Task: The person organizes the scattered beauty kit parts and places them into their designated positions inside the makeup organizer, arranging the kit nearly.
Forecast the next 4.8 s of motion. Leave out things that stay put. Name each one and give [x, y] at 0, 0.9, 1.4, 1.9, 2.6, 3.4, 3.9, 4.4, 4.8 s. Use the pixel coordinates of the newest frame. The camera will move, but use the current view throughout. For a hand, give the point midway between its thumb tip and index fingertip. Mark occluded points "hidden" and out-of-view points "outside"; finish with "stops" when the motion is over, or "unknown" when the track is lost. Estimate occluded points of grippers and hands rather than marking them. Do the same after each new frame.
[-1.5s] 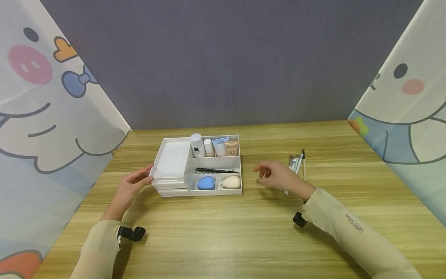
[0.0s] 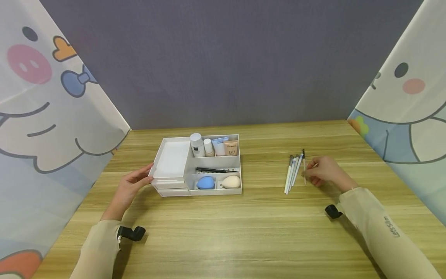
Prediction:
cream makeup brush with black tip: [305, 167] [307, 166] [313, 161] [312, 159] [300, 153] [280, 148] [266, 146] [248, 146] [234, 151]
right hand: [308, 175] [318, 180] [316, 175] [315, 170] [299, 162] [278, 156] [263, 154] [245, 158] [231, 164]

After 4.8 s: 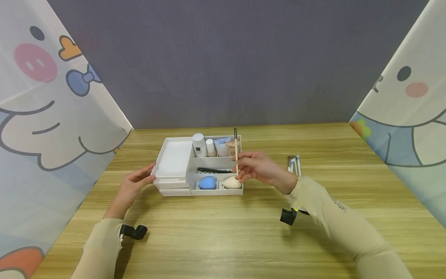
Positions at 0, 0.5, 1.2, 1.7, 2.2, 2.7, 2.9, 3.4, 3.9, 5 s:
cream makeup brush with black tip: [236, 151] [216, 160] [189, 161] [180, 152] [174, 149] [174, 156] [168, 159] stops
right hand: [233, 164] [212, 175] [184, 177] [175, 166] [168, 164] [170, 168] [170, 167] [171, 162] [184, 162] [237, 174]

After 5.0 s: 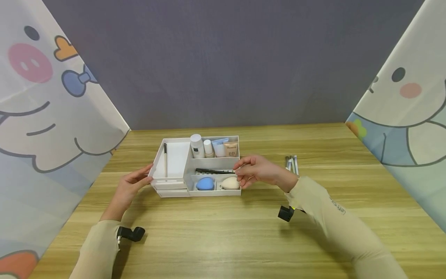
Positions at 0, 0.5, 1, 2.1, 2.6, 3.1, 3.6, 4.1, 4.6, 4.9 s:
pale blue makeup brush: [296, 167] [296, 167] [296, 167] [296, 167] [298, 173] [304, 175] [307, 172] [308, 168] [299, 163] [291, 161]
right hand: [235, 174] [256, 176] [277, 175] [299, 176] [301, 177] [308, 179] [310, 179] [308, 169] [300, 165] [292, 163]

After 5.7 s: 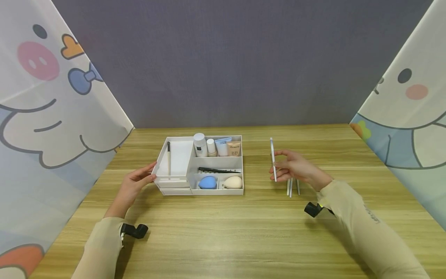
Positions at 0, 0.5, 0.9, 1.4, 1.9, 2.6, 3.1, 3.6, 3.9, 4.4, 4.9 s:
pale blue makeup brush: [273, 159] [259, 157] [247, 155] [230, 158] [208, 161] [187, 160] [183, 154] [179, 154] [178, 156] [172, 158] [172, 158]
right hand: [274, 160] [259, 158] [247, 157] [228, 159] [205, 161] [181, 158] [177, 152] [176, 152] [177, 151] [179, 154] [192, 152]

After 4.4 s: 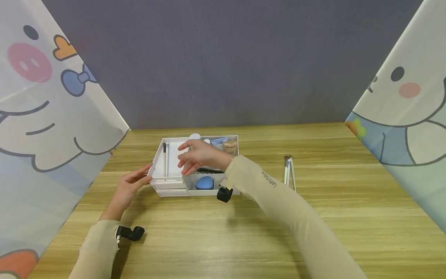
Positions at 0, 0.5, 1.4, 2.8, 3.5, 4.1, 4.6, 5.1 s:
right hand: [175, 155] [188, 153] [231, 153] [280, 162] [294, 173] [295, 176] [300, 173] [301, 174]

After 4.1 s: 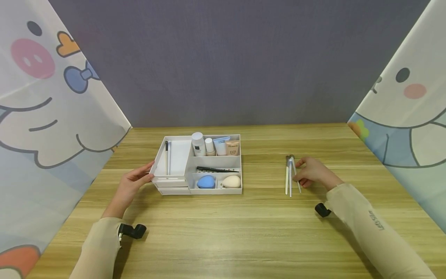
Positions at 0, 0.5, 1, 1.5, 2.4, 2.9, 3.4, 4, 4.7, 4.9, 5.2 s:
white makeup brush with gray-brown bristles: [296, 174] [298, 171] [302, 169] [305, 165] [298, 164] [287, 164] [275, 163] [261, 164] [247, 160] [244, 158] [237, 156]
right hand: [297, 176] [302, 173] [304, 174] [306, 168] [299, 164] [288, 163] [276, 162] [261, 162] [247, 158] [243, 157] [235, 155]

